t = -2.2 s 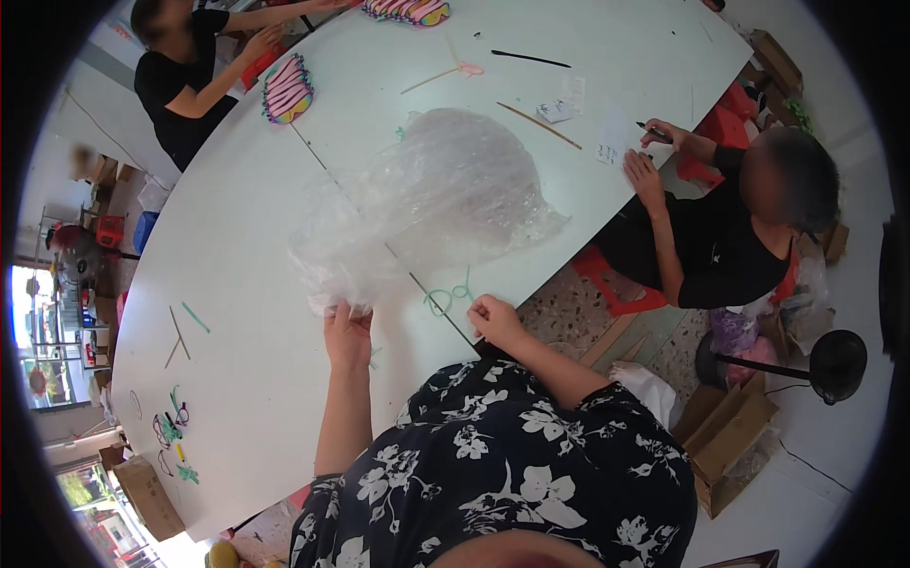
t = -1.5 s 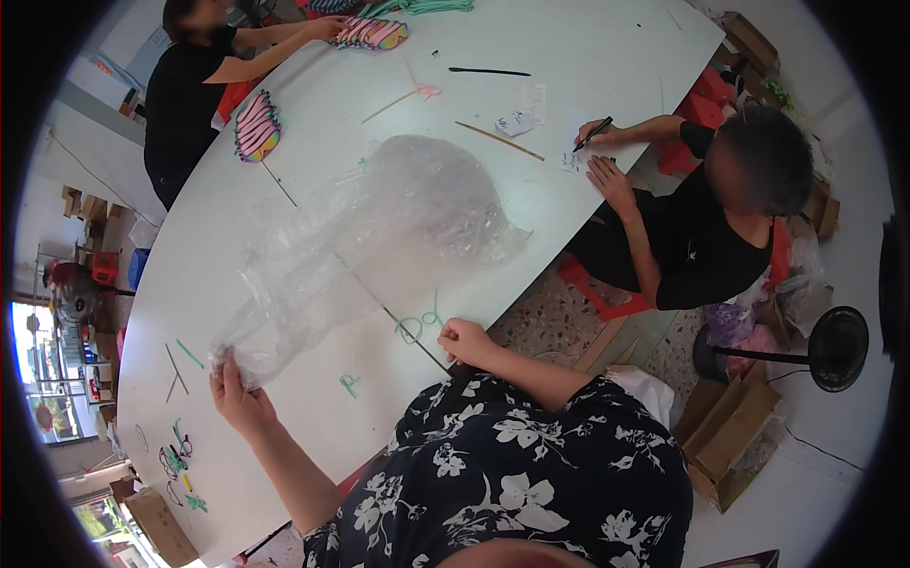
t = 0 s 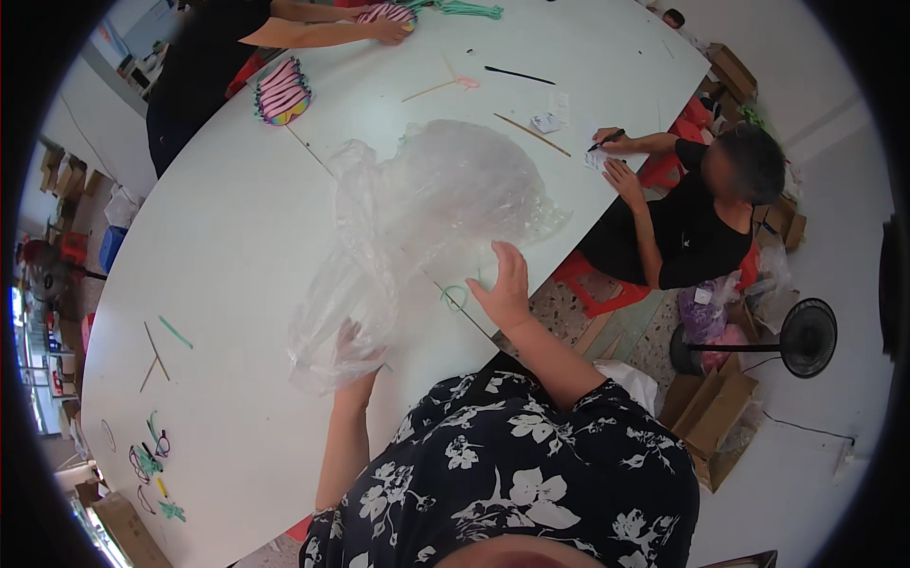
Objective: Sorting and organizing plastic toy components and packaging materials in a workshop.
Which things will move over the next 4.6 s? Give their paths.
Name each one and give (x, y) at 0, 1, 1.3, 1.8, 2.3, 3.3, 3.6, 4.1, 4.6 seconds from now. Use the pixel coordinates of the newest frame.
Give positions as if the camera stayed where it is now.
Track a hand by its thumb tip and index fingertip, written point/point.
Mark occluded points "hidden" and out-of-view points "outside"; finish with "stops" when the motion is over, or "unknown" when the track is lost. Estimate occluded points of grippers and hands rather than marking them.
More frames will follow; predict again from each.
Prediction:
large clear plastic bag of parts: (419, 220) (454, 143) (509, 177) hidden hidden (378, 265) (243, 368) (226, 367) (266, 376)
left hand: (385, 348)/(351, 321) (398, 134)/(387, 119) (537, 217)/(514, 197) (452, 283)/(434, 267) (459, 340)/(448, 336) (405, 258)/(356, 224) (228, 409)/(231, 389) (221, 418)/(230, 422) (251, 401)/(259, 398)
right hand: (474, 280)/(495, 245) (436, 209)/(429, 157) unknown

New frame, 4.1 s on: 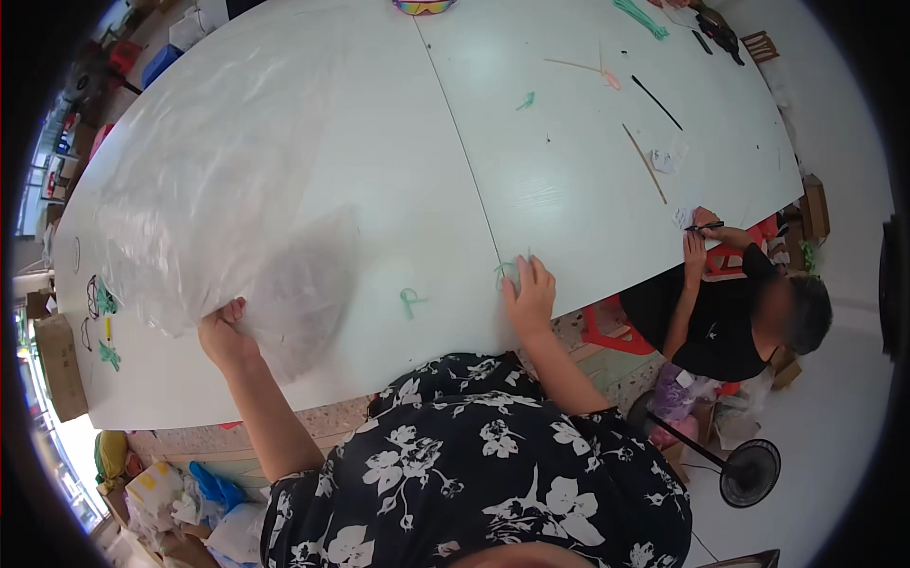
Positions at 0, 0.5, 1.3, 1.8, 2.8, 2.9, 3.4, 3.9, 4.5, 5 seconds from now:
large clear plastic bag of parts: (242, 248) (277, 268) (280, 272) (281, 272) (287, 256) (287, 258) (287, 252) (290, 249) (277, 258) (278, 255)
pink knotted tie: (610, 80) (610, 80) (609, 86) (606, 92) (545, 156) (546, 163) (541, 133) (557, 133) hidden hidden
small green knotted tie: (526, 101) (526, 101) (526, 101) (526, 101) hidden hidden hidden (553, 143) hidden hidden
left hand: (207, 300)/(217, 309) (246, 286)/(256, 286) (247, 302)/(254, 314) (251, 300)/(258, 316) (256, 282)/(264, 301) (257, 281)/(267, 299) (264, 278)/(274, 296) (261, 281)/(270, 299) (254, 283)/(264, 303) (253, 286)/(263, 301)
right hand: (508, 288)/(524, 266) (520, 272)/(524, 264) (600, 95)/(619, 88) (597, 92)/(604, 94) (538, 173)/(540, 163) (543, 179)/(545, 173) (539, 142)/(547, 137) (555, 131)/(560, 142) (573, 123)/(578, 122) (556, 171)/(560, 175)

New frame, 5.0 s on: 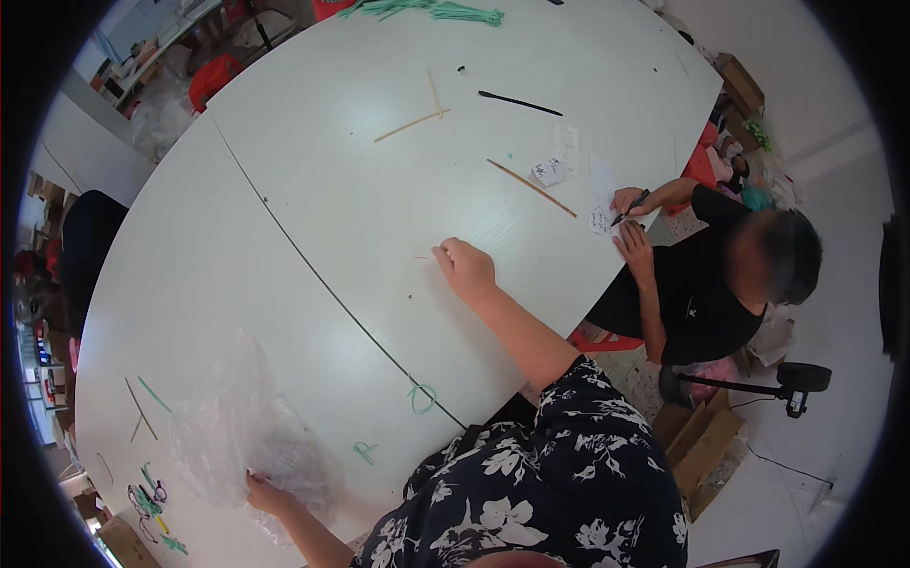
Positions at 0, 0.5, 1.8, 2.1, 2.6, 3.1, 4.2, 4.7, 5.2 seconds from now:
large clear plastic bag of parts: (253, 440) (234, 429) (270, 361) (260, 360) (355, 404) (341, 423) stops
small clear plastic piece: hidden hidden (460, 84) (451, 117) (379, 313) (351, 495) (364, 480) (368, 478) (369, 467)
left hand: (248, 472)/(262, 479) (201, 491)/(211, 481) (256, 392)/(261, 394) (263, 394)/(212, 400) (348, 488)/(315, 468) (358, 526)/(339, 520) (365, 482)/(353, 473) (372, 484)/(356, 475) (373, 479)/(357, 470)
right hand: (438, 258)/(445, 257) (467, 254)/(476, 239) (465, 85)/(463, 83) (453, 117)/(450, 114) (385, 311)/(360, 302) (360, 491)/(342, 484) (374, 478)/(359, 482) (380, 472)/(368, 473) (366, 456)/(365, 452)

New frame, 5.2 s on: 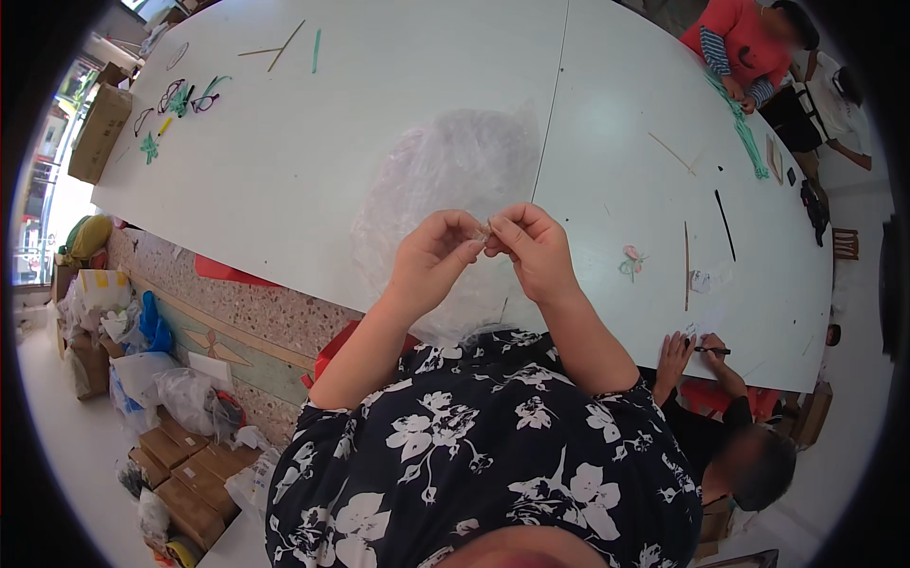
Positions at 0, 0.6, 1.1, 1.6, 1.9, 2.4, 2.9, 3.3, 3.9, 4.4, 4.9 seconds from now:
large clear plastic bag of parts: (452, 210) (452, 210) (452, 210) (452, 210) (452, 210) (452, 210) (452, 210) (452, 210) (452, 229) (431, 235) (388, 244)
small clear plastic piece: (485, 234) (488, 234) (485, 249) (472, 250) (478, 255) (470, 264) (466, 278) hidden hidden hidden hidden
left hand: (475, 244)/(475, 225) (478, 242)/(471, 238) (471, 245)/(473, 243) (459, 252)/(458, 245) (462, 260)/(461, 252) (457, 268)/(457, 261) (455, 281)/(450, 273) (466, 319)/(466, 302) (287, 239)/(301, 222) (223, 209)/(287, 182) (202, 232)/(270, 190)
right hand: (498, 225)/(495, 225) (493, 232)/(492, 233) (499, 237)/(499, 236) (487, 235)/(485, 240) (488, 241)/(491, 246) (482, 254)/(488, 256) (480, 261)/(473, 268) (481, 277)/(473, 294) (604, 146)/(608, 145) (433, 302)/(414, 267) (456, 196)/(459, 185)

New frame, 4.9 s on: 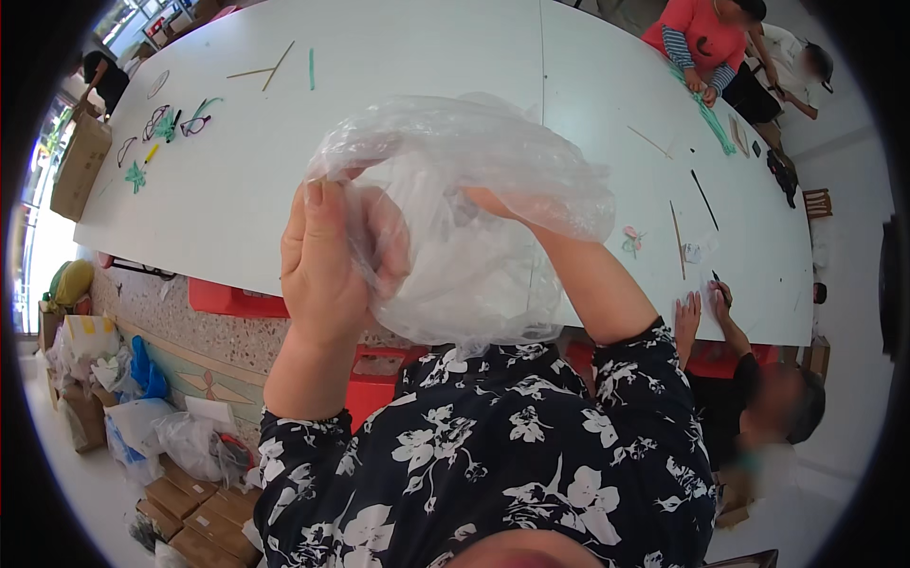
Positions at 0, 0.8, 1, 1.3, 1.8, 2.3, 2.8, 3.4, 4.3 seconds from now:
large clear plastic bag of parts: (455, 220) (450, 236) (429, 229) (413, 237) (448, 163) (483, 168) (433, 182) (427, 181) (429, 175)
pink knotted tie: (633, 236) (633, 236) (633, 236) (622, 234) (603, 230) hidden hidden hidden hidden
green knotted tie: (628, 247) (628, 247) (628, 247) hidden hidden hidden (598, 192) hidden hidden
left hand: (309, 177)/(380, 146) (216, 251)/(255, 218) (282, 251)/(307, 241) (363, 283)/(373, 286) (477, 168)/(462, 167) (463, 227)/(463, 198) (461, 150)/(445, 139) (445, 173)/(442, 173) (433, 182)/(424, 167)
right hand: (476, 193)/(476, 184) (652, 260)/(644, 248) (622, 249)/(636, 233) (619, 235)/(620, 232) (599, 226)/(596, 236) (529, 171)/(522, 163) (594, 188)/(588, 173) (686, 162)/(685, 159) (671, 154)/(671, 153)

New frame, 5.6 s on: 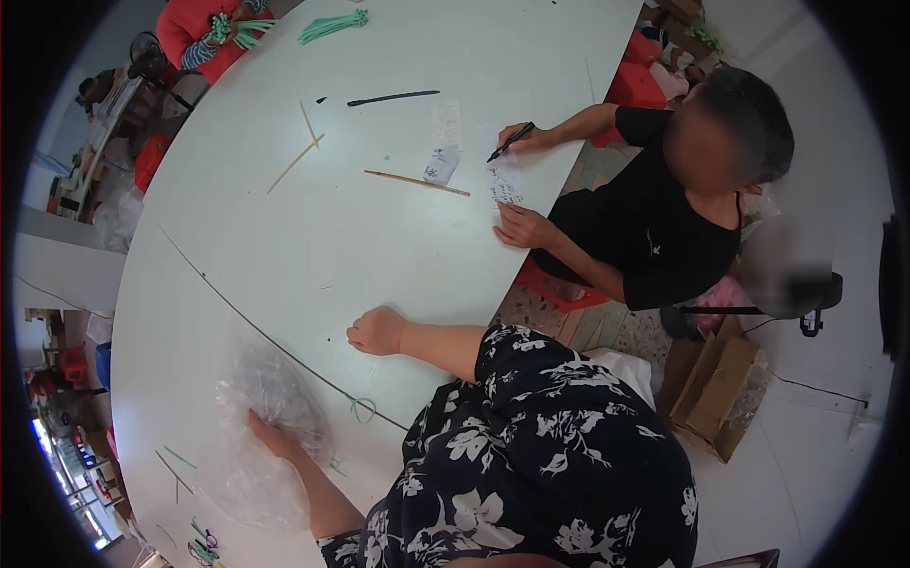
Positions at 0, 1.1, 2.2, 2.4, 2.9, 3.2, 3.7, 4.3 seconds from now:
large clear plastic bag of parts: (263, 426) (271, 428) (264, 456) (260, 453) (296, 455) (297, 459) (298, 452) (287, 449)
left hand: (249, 412)/(250, 401) (252, 407)/(249, 394) (232, 467)/(234, 458) (263, 448)/(262, 438) (275, 455)/(277, 444) (271, 456)/(274, 445) (267, 451)/(273, 443) (254, 440)/(261, 431)
right hand: (353, 341)/(363, 337) (367, 335)/(375, 333) (358, 360)/(365, 349) (312, 420)/(286, 381) (299, 456)/(276, 434) (288, 451)/(279, 437) (298, 468)/(292, 452) (322, 449)/(307, 439)

